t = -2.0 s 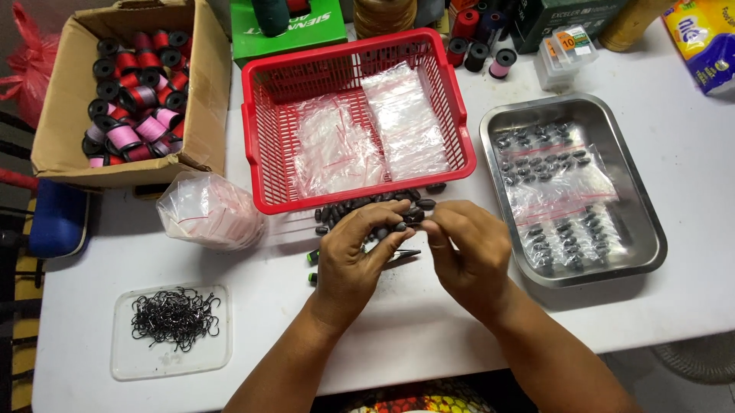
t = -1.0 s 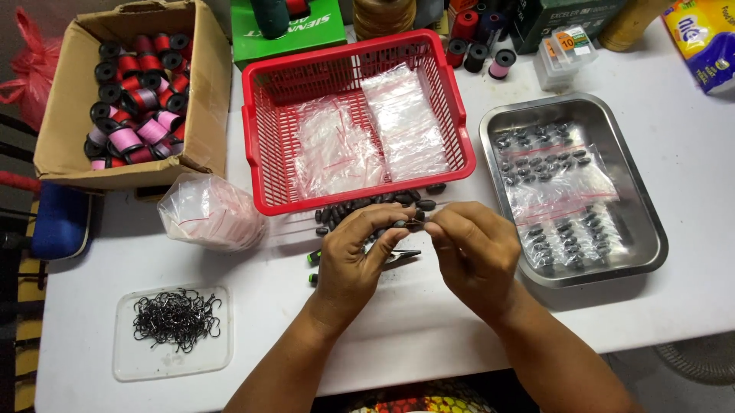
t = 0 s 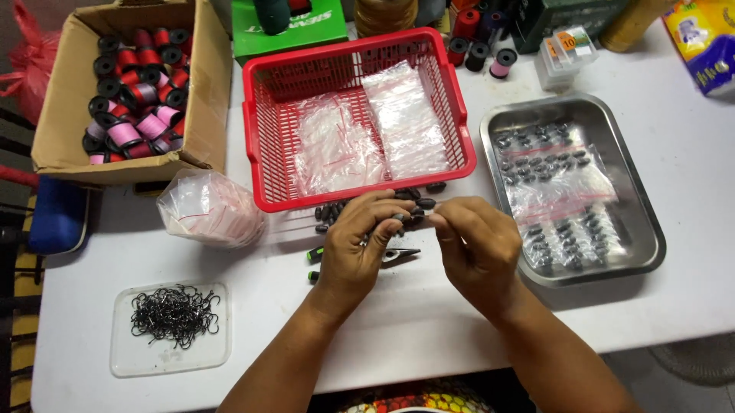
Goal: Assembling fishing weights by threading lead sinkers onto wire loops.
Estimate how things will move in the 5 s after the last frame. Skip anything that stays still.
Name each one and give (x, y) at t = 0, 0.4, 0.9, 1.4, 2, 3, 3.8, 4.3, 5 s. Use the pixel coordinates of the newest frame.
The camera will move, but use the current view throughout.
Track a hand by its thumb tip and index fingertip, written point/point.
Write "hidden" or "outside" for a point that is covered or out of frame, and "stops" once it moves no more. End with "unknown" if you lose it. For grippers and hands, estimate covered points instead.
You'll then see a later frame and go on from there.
right hand: (424, 216)/(422, 220) (421, 208)/(417, 218) (426, 207)/(416, 217) (428, 208)/(421, 201) (415, 217)/(402, 212) (419, 216)/(405, 212) (412, 222)/(399, 220) stops

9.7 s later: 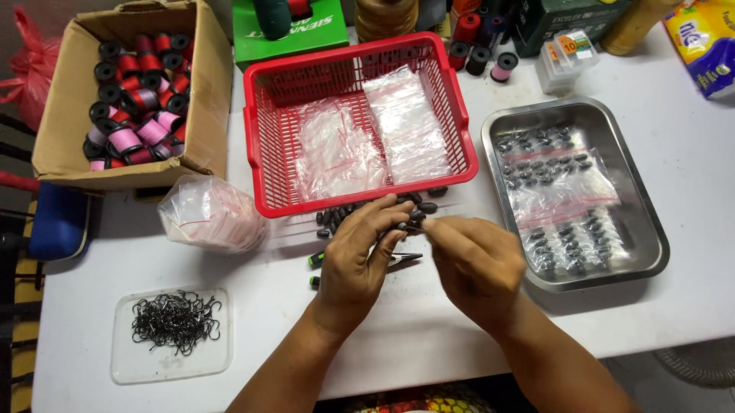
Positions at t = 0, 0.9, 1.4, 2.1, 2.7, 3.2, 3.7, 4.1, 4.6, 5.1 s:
thin metal wire: (416, 228) (412, 232) (418, 239) (417, 233) (410, 234) (412, 231) (414, 228) (411, 232) (413, 235) (433, 231)
right hand: (428, 226)/(411, 227) (421, 230)/(412, 226) (427, 233)/(417, 232) (426, 227)/(416, 228) (422, 227)/(409, 227) (418, 227)/(403, 230) (427, 233)/(418, 231) (425, 229)/(410, 231) (425, 233)/(410, 232) (452, 233)/(445, 228)

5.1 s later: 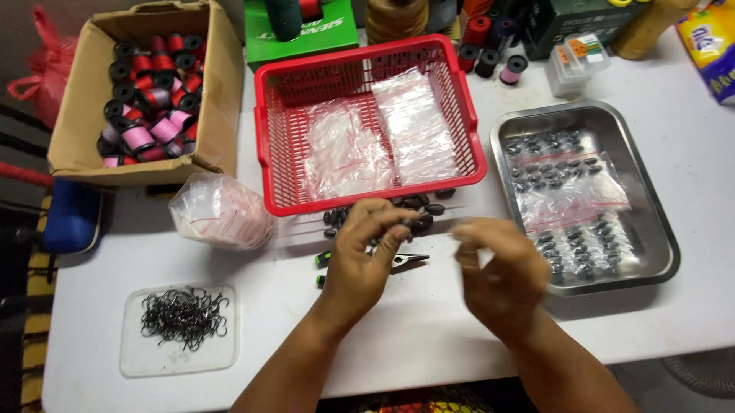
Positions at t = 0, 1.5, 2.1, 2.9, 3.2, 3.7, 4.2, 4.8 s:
thin metal wire: (441, 232) (445, 221) (443, 220) (429, 226) (424, 227) (421, 231) (422, 233) (415, 236)
left hand: (402, 227)/(412, 213) (409, 226)/(406, 211) (404, 224)/(404, 211) (405, 227)/(408, 213) (409, 229)/(410, 214) (416, 235)/(411, 221) (413, 231)/(408, 217) (416, 236)/(411, 224)
right hand: (460, 234)/(453, 229) (471, 224)/(468, 222) (469, 224)/(467, 222) (450, 231)/(445, 225) (446, 234)/(438, 228) (432, 232)/(429, 228) (439, 238)/(432, 231) (427, 232)/(415, 236)

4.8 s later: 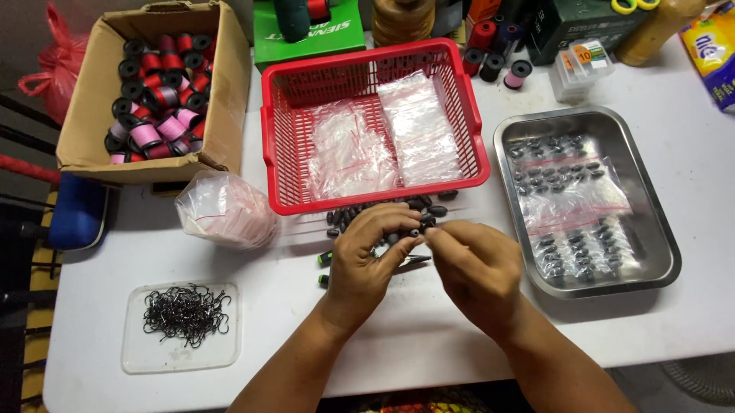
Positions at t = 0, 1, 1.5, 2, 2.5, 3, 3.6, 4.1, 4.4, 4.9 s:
right hand: (434, 231)/(422, 235) (437, 225)/(420, 222) (451, 234)/(440, 229) (443, 227)/(436, 226) (437, 230)/(425, 228) (430, 231)/(420, 232) (442, 236)/(433, 231) (442, 232)/(432, 228) (440, 234)/(431, 230) (445, 231)/(437, 225)

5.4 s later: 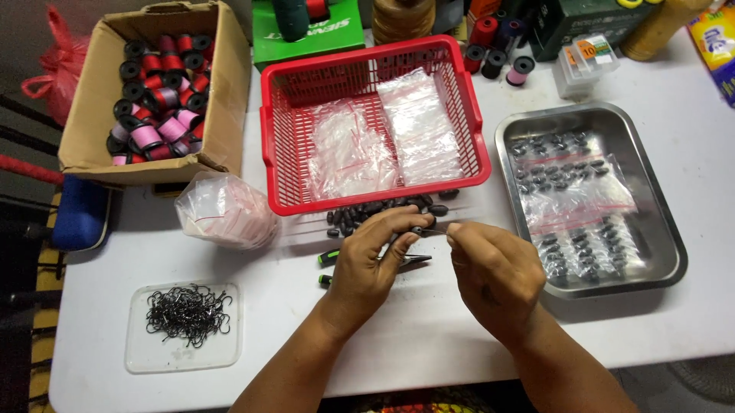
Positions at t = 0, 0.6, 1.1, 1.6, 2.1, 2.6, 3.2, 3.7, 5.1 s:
right hand: (447, 234)/(437, 228) (438, 233)/(425, 229) (436, 232)/(425, 231) (438, 234)/(428, 232) (429, 234)/(415, 233) (435, 233)/(425, 229) (439, 240)/(435, 235) (438, 240)/(426, 231) (435, 244)/(432, 234)

